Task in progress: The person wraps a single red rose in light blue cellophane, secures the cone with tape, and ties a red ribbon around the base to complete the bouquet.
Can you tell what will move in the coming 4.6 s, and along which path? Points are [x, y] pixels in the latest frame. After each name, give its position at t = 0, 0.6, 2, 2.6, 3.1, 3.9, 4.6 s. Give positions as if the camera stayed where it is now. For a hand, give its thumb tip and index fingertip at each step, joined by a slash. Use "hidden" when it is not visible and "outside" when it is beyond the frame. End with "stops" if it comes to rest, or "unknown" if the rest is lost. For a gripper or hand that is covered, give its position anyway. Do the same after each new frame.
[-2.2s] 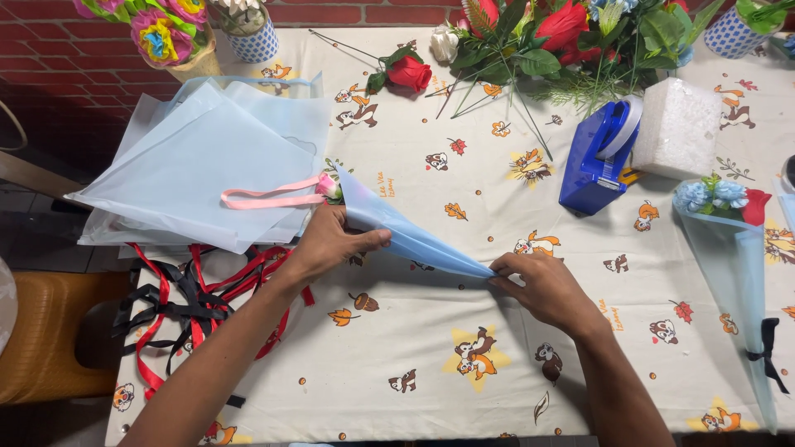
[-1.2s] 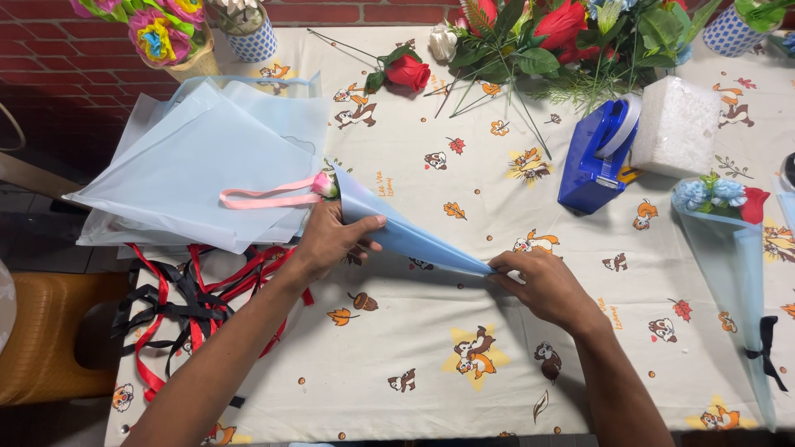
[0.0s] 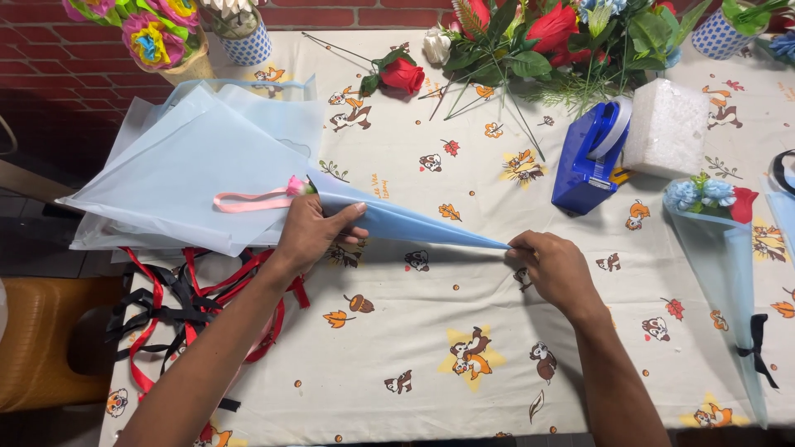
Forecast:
rose bouquet in light blue cellophane cone: [395, 222] [402, 219] [415, 229] [413, 231] [415, 231] [419, 247] [421, 245]
small piece of clear tape: hidden hidden [614, 169] [612, 188] [525, 208] [402, 234] hidden
left hand: [366, 209]/[363, 209] [379, 216]/[377, 216] [398, 228]/[397, 226] [396, 230]/[395, 229] [406, 234]/[402, 235] [412, 246]/[411, 245] [403, 234]/[408, 243]
right hand: [514, 253]/[510, 248] [544, 217]/[549, 221] [610, 174]/[607, 182] [596, 195]/[595, 202] [525, 207]/[525, 207] [407, 237]/[402, 231] [408, 242]/[403, 240]

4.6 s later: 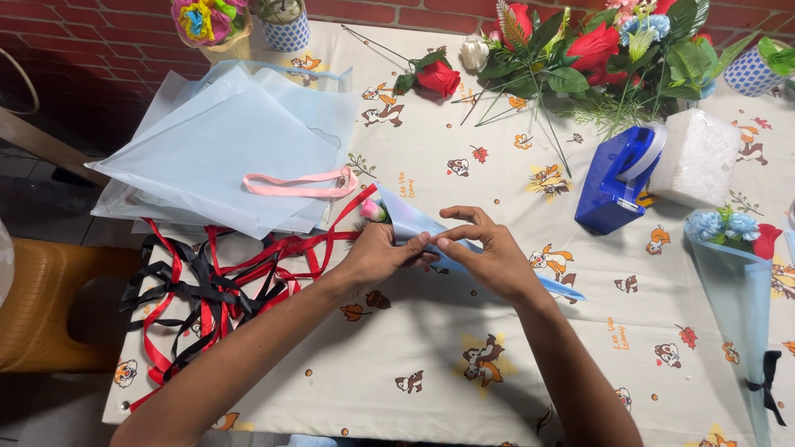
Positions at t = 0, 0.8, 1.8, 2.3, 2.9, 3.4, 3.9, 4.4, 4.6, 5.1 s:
rose bouquet in light blue cellophane cone: [450, 247] [449, 248] [448, 248] [449, 250] [449, 251] [447, 250] [453, 225] [433, 226] [419, 219] [408, 185]
left hand: [433, 234]/[434, 244] [431, 230]/[433, 243] [437, 238]/[435, 246] [429, 219]/[429, 246] [437, 234]/[433, 248] [436, 244]/[432, 244] [370, 183]/[361, 174] [455, 215]/[429, 163] [445, 196]/[404, 145] [411, 172]/[393, 113]
right hand: [440, 242]/[432, 240] [437, 250]/[429, 237] [436, 245]/[445, 211] [433, 245]/[444, 211] [436, 247]/[448, 210] [444, 282]/[446, 227] [458, 250]/[457, 222] [441, 258]/[434, 228] [426, 296]/[414, 273] [457, 301]/[438, 308]

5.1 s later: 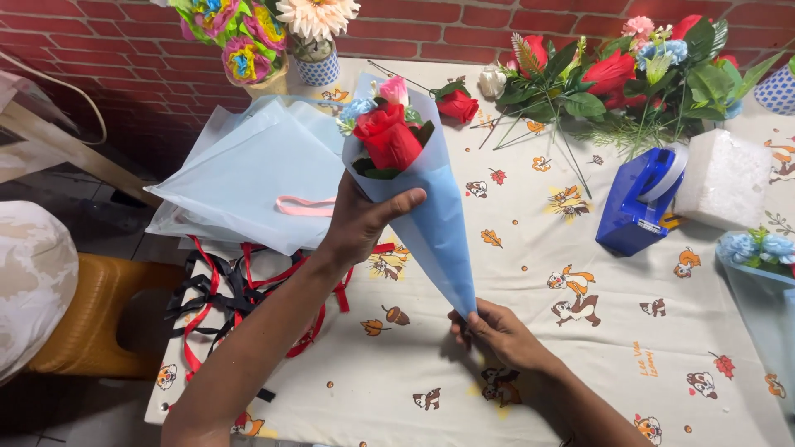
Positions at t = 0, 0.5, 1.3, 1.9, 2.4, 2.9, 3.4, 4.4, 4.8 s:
rose bouquet in light blue cellophane cone: [422, 205] [416, 200] [440, 185] [450, 201] [447, 195] stops
red satin ribbon: [355, 248] [355, 248] [355, 248] [355, 248] [355, 248] [355, 248] [355, 248] [483, 295] [509, 249]
left hand: [422, 193]/[406, 141] [418, 174]/[390, 124] [443, 147]/[427, 101] [454, 157]/[391, 118] [441, 196]/[434, 174] [409, 247]/[408, 236] [420, 250]/[416, 249] [470, 311]/[466, 305] [435, 264]/[430, 264]
right hand: [471, 316]/[454, 323] [464, 316]/[455, 317] [458, 316]/[464, 319] [461, 309]/[476, 298] [457, 308]/[473, 302] [458, 301]/[461, 291] [463, 295]/[462, 287] [518, 272]/[507, 274] [593, 239]/[584, 238]

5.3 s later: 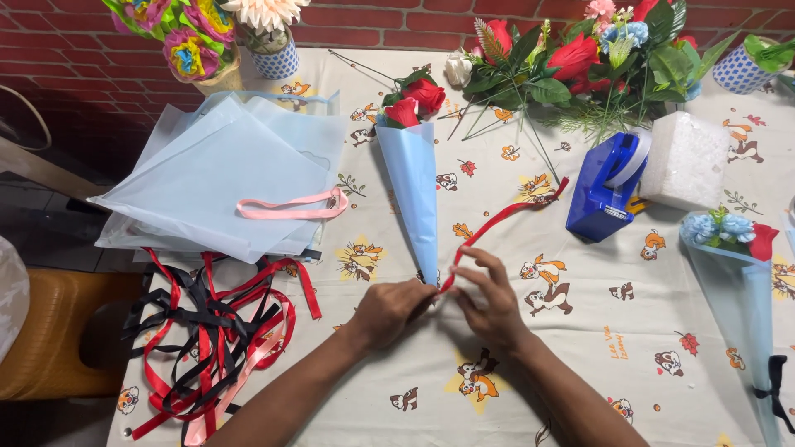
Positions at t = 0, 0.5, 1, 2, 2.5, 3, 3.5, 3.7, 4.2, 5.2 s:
red satin ribbon: [472, 242] [491, 242] [493, 238] [481, 231] [476, 239] [478, 238] [477, 236] [474, 236] [450, 241] [439, 234]
left hand: [435, 297]/[434, 294] [417, 269]/[412, 270] [420, 266]/[404, 248] [425, 269]/[386, 231] [430, 265]/[387, 234] [442, 276]/[402, 247] [418, 258]/[413, 261] [412, 258]/[402, 257] [368, 230]/[367, 235] [371, 225]/[362, 226]
right hand: [450, 288]/[450, 267] [476, 264]/[470, 264] [479, 249]/[475, 249] [464, 247]/[456, 236] [435, 261]/[428, 255] [433, 252]/[429, 247] [434, 260]/[436, 235] [425, 265]/[431, 239] [468, 243]/[466, 227] [502, 222]/[500, 215]

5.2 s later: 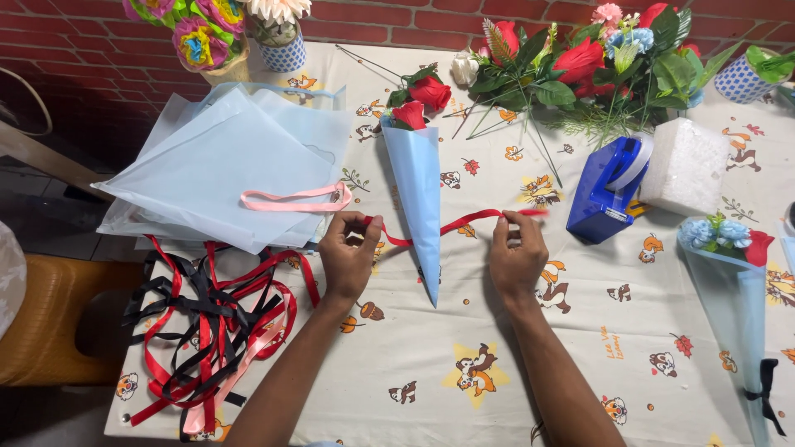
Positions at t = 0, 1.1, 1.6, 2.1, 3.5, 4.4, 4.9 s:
red satin ribbon: [447, 228] [454, 223] [448, 218] [442, 221] [433, 211] [432, 204] [424, 230]
left hand: [377, 219]/[369, 220] [442, 222]/[443, 203] [437, 192]/[436, 191] [440, 198]/[437, 192] [441, 203]/[441, 194] [430, 197]/[430, 192] [334, 218]/[335, 212]
right hand: [507, 221]/[505, 214] [464, 205]/[458, 178] [448, 206]/[445, 201] [442, 214]/[437, 209] [438, 213]/[434, 198] [442, 207]/[444, 204] [510, 237]/[502, 233]

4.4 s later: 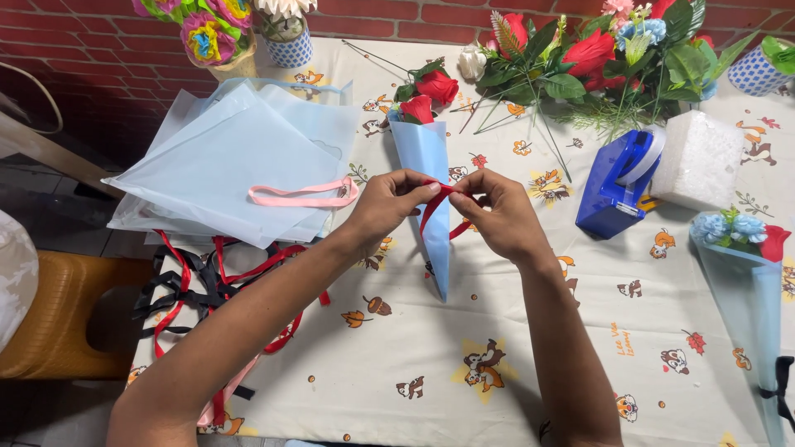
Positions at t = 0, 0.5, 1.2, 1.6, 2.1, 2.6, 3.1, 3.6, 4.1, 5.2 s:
rose bouquet in light blue cellophane cone: [425, 179] [425, 179] [425, 179] [425, 179] [425, 179] [421, 179] [422, 177] [408, 175] [416, 176] [418, 182]
red satin ribbon: [441, 196] [432, 223] [433, 228] [431, 230] [428, 229] stops
left hand: [439, 189]/[439, 184] [342, 211]/[343, 206] [414, 227]/[418, 214] [416, 239]/[414, 225] [410, 227]/[406, 225] [410, 223]/[405, 234] [418, 222]/[410, 229] [423, 213]/[419, 223] [426, 220]/[424, 223] [425, 222]/[428, 214]
right hand: [451, 199]/[454, 196] [519, 230]/[511, 226] [457, 238]/[454, 228] [455, 236]/[449, 231] [455, 236]/[448, 231] [450, 224]/[453, 227] [449, 225]/[455, 229] [431, 222]/[438, 229] [430, 228]/[427, 220] [433, 229]/[425, 216]

